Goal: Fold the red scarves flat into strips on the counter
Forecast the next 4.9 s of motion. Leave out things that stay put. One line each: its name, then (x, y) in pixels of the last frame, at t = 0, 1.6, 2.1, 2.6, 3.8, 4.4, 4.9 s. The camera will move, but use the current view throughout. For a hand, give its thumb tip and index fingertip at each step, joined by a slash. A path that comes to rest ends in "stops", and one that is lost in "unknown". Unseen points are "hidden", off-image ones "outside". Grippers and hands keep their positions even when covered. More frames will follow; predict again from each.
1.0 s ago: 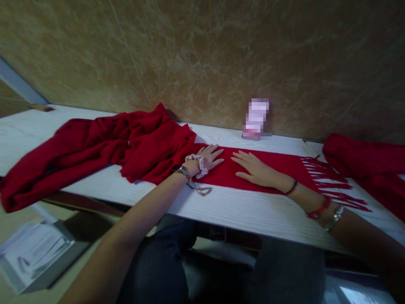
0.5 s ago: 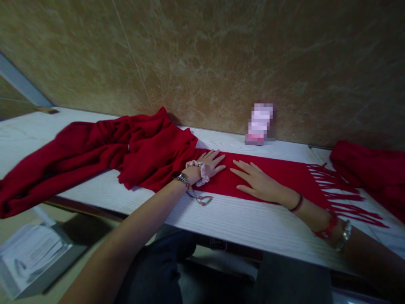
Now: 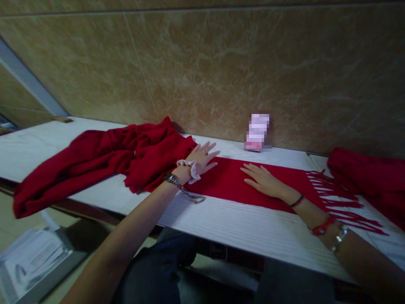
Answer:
red fringed scarf: (253, 182) (253, 182) (253, 182) (230, 181) stops
crumpled red scarf: (120, 156) (111, 147) (98, 152) stops
left hand: (215, 163)/(217, 152) (141, 134)/(144, 125) unknown
right hand: (245, 180)/(240, 169) (236, 180)/(232, 169) (236, 180)/(231, 169) (236, 180)/(232, 169) (235, 182)/(229, 171) (230, 207)/(216, 199) (229, 205)/(218, 194)

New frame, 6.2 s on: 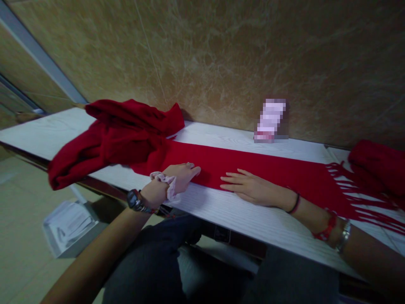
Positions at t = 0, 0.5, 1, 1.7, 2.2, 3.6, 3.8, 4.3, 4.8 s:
right hand: (235, 193)/(220, 188) (235, 192)/(221, 187) (233, 197)/(220, 186) (232, 191)/(226, 171) (226, 169)/(226, 154) (289, 168)/(285, 159) (290, 165)/(289, 156) unknown

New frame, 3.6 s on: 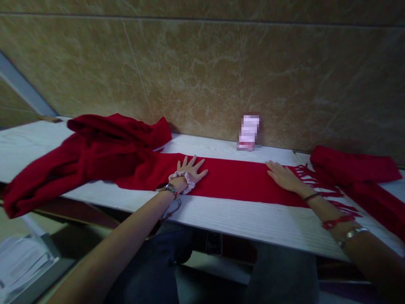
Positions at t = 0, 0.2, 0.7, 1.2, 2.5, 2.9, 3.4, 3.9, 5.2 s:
left hand: (206, 170)/(203, 161) (207, 170)/(202, 160) (189, 167)/(185, 159) (185, 164)/(185, 155) (189, 167)/(188, 158) (188, 168)/(189, 158) (192, 160)/(198, 157) (192, 160)/(191, 159) (184, 154)/(186, 151)

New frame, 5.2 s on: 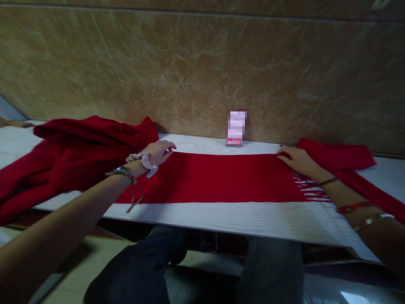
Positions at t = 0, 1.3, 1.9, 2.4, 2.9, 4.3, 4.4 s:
red fringed scarf: (220, 178) (223, 179) (219, 180) (220, 177) (221, 172) (215, 156) (213, 157)
left hand: (170, 154)/(173, 152) (199, 170)/(204, 162) (217, 162)/(218, 159) unknown
right hand: (279, 158)/(275, 158) (259, 169)/(256, 161) (228, 198)/(222, 191) (225, 194)/(219, 192) (229, 189)/(222, 186) (237, 143)/(234, 144) (237, 138)/(233, 137)

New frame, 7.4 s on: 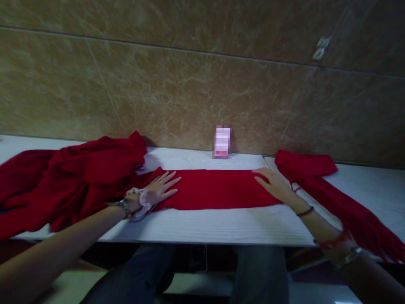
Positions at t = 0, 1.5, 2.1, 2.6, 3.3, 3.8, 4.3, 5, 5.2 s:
red fringed scarf: (209, 189) (209, 192) (209, 192) (210, 195) (216, 196) stops
left hand: (174, 192)/(178, 181) (196, 181)/(198, 173) (209, 179)/(212, 170) (218, 187)/(221, 178) stops
right hand: (253, 182)/(247, 178) (251, 173)/(247, 166) (257, 207)/(247, 195) (259, 194)/(246, 187) (278, 182)/(271, 181) (257, 184)/(250, 182) (254, 182)/(251, 186) (277, 176)/(274, 176) (266, 176)/(260, 175)

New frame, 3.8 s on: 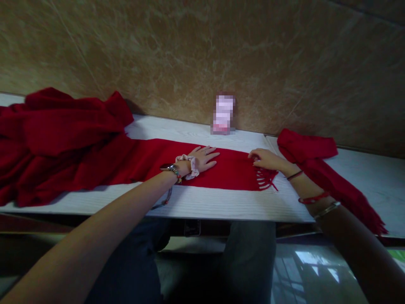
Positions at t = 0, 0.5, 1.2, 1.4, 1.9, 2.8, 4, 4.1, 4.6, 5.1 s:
right hand: (256, 163)/(249, 160) (253, 161)/(250, 164) (278, 155)/(274, 156) (267, 155)/(260, 153) (265, 153)/(260, 146) (275, 174)/(269, 177) (273, 173)/(270, 178) (274, 172)/(270, 175) (256, 172)/(251, 169) (241, 160)/(238, 159)

